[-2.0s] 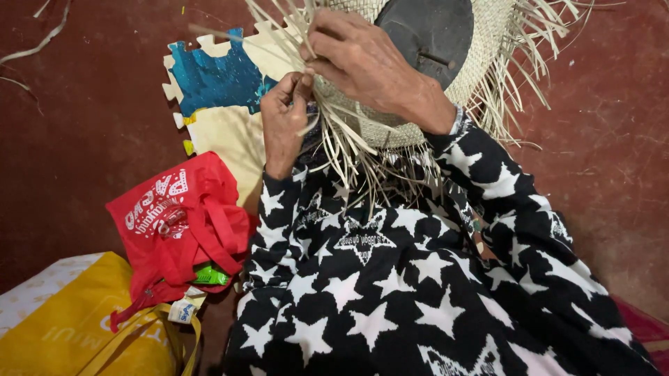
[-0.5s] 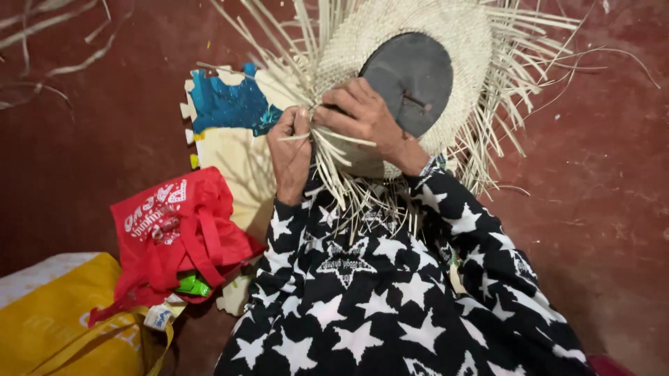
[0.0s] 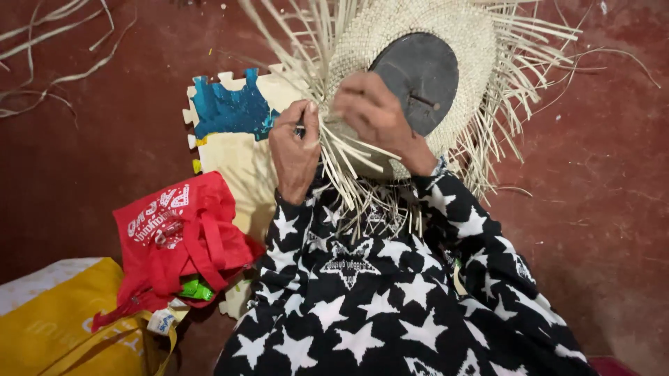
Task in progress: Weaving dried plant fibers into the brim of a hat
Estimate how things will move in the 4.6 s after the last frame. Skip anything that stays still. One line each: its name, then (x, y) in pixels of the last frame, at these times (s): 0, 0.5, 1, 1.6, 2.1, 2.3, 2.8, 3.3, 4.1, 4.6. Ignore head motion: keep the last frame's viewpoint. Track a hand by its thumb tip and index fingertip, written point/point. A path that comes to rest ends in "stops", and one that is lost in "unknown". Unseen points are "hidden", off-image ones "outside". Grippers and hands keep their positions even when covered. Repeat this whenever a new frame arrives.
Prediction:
woven straw hat on a dark round form: (413, 81) (402, 78) (401, 83) (403, 83) (404, 83) (404, 83) (400, 85) (400, 85) (399, 86) (396, 81)
left hand: (314, 106)/(321, 113) (307, 109)/(311, 109) (305, 106)/(315, 108) (307, 112)/(314, 105) (306, 111)/(317, 111) (308, 106)/(313, 107) (319, 102)/(323, 103) (321, 104)/(314, 99) (319, 97)/(313, 108) (304, 106)/(305, 118)
right hand: (336, 107)/(331, 100) (313, 101)/(312, 90) (320, 118)/(313, 108) (320, 107)/(321, 101) (311, 93)/(311, 83) (311, 97)/(312, 83) (322, 144)/(302, 135) (336, 136)/(323, 118) (292, 130)/(305, 127) (326, 149)/(323, 125)

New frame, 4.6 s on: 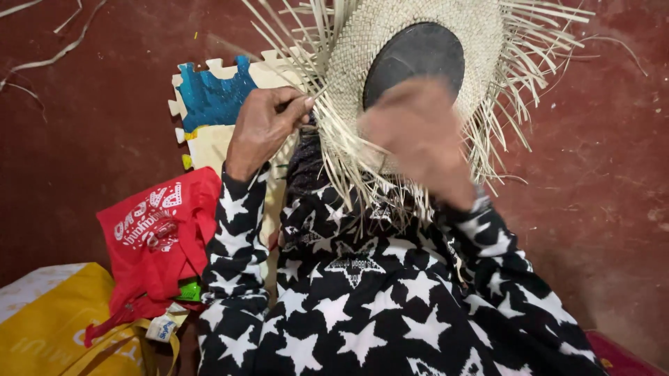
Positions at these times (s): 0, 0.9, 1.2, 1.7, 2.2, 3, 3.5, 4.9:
left hand: (313, 99)/(314, 113) (312, 103)/(311, 117) (308, 107)/(321, 101) (313, 105)/(319, 107) (304, 112)/(320, 104) (314, 102)/(312, 103) (315, 99)/(323, 100) (323, 84)/(322, 104)
right hand: (348, 149)/(345, 124) (326, 87)/(324, 85) (319, 105)/(311, 91) (321, 90)/(321, 91) (318, 95)/(313, 82) (314, 85)/(316, 62) (320, 80)/(322, 72) (338, 99)/(330, 89)

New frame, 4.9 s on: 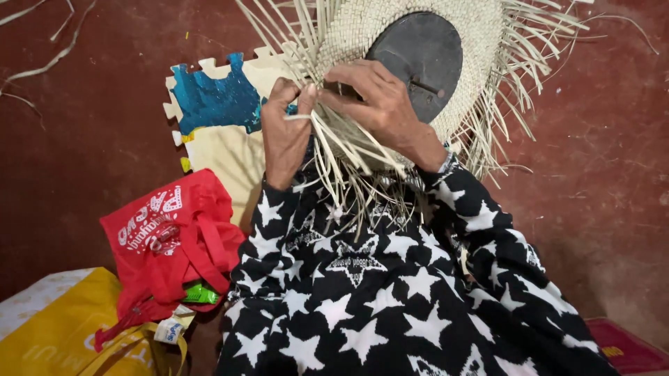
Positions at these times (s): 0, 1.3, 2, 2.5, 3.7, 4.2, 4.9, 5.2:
slim tied bundle of dried fibers: hidden hidden hidden hidden (532, 28) (520, 36) outside outside
left hand: (312, 84)/(313, 105) (328, 92)/(327, 89) (325, 99)/(323, 95) (332, 114)/(331, 121) (341, 96)/(326, 113) (328, 118)/(308, 109) (476, 180)/(482, 163) (603, 175)/(591, 143)
right hand: (330, 98)/(320, 89) (352, 158)/(346, 158) (320, 184)/(337, 125) (343, 164)/(338, 131) (524, 93)/(543, 83) (508, 124)/(507, 125) outside outside

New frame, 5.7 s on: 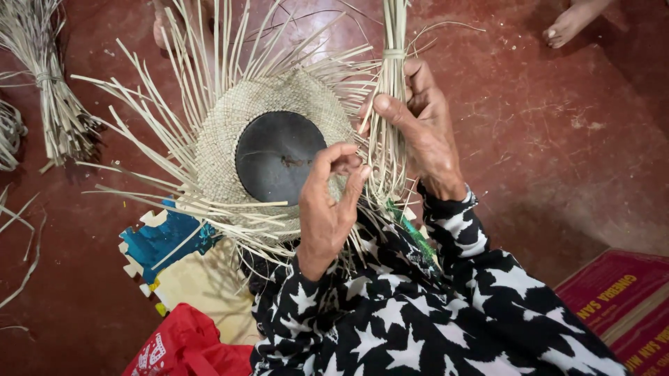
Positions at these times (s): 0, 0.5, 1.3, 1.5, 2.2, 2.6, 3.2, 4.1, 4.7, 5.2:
slim tied bundle of dried fibers: (392, 84) (376, 99) (426, 57) (404, 58) (337, 99) stops
single long dried fiber strip: hidden (356, 132) (235, 199) (242, 119) (242, 212) (98, 229) (225, 237) (200, 187) (207, 194) (170, 320)
left hand: (367, 171)/(355, 148) (349, 155)/(351, 146) (153, 283)/(163, 286) (195, 258)/(185, 255) (289, 212)/(298, 196) (211, 229)/(195, 197) (231, 242)/(226, 238) (184, 270)/(211, 268) (196, 285)/(196, 267) (195, 338)/(180, 267)
right hand: (378, 100)/(389, 78) (362, 123)/(371, 93) (416, 72)/(422, 68) (405, 97)/(425, 81) (326, 206)/(310, 194) (301, 159)/(296, 155) (229, 237)/(226, 230) (270, 88)/(265, 79) (246, 233)/(232, 220) (214, 309)/(199, 308)

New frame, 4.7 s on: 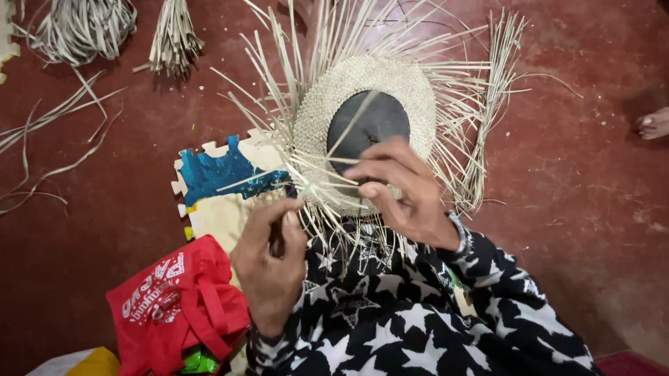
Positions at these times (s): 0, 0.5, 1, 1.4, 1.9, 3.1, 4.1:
single long dried fiber strip: (340, 141) (292, 234) (318, 221) (343, 165) (352, 146) (339, 230) (364, 159)
left hand: (296, 217)/(303, 202) (326, 254)/(315, 192) (283, 281)/(343, 267) (268, 277)/(295, 288) (325, 262)/(323, 270) (321, 278)/(318, 291) (149, 240)/(160, 236)
right hand: (367, 187)/(354, 172) (327, 241)/(309, 235) (356, 179)/(338, 175) (440, 42)/(427, 53) (340, 230)/(311, 201) (363, 199)/(342, 167) (383, 128)/(389, 119)

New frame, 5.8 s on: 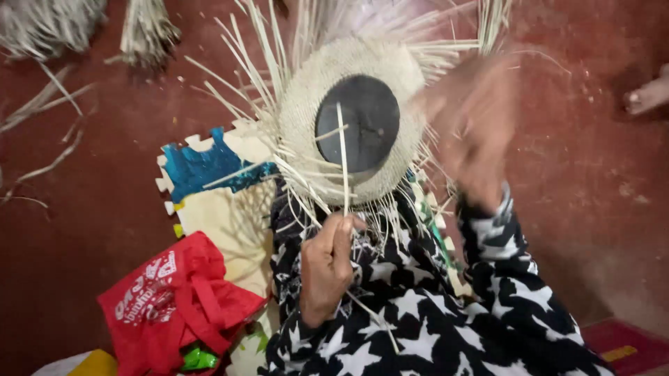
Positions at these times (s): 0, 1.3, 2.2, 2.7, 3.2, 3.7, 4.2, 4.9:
woven straw hat on a dark round form: (353, 122) (342, 139) (348, 135) (347, 135) (345, 136) (348, 133) stops
single long dried fiber strip: (346, 204) (277, 240) (278, 182) (274, 188) hidden hidden hidden hidden
left hand: (346, 235)/(364, 236) (258, 227)/(274, 230) (266, 165)/(272, 178) (260, 177)/(272, 189) (267, 167)/(274, 187) (270, 169)/(283, 173) (272, 169)/(281, 172) (280, 161)/(283, 166)
right hand: (460, 179)/(461, 182) (331, 97)/(332, 97) (279, 176)/(264, 166) (281, 165)/(264, 157) (277, 171)/(262, 161) (277, 167)/(277, 165) (275, 157)/(274, 149) (281, 152)/(284, 151)

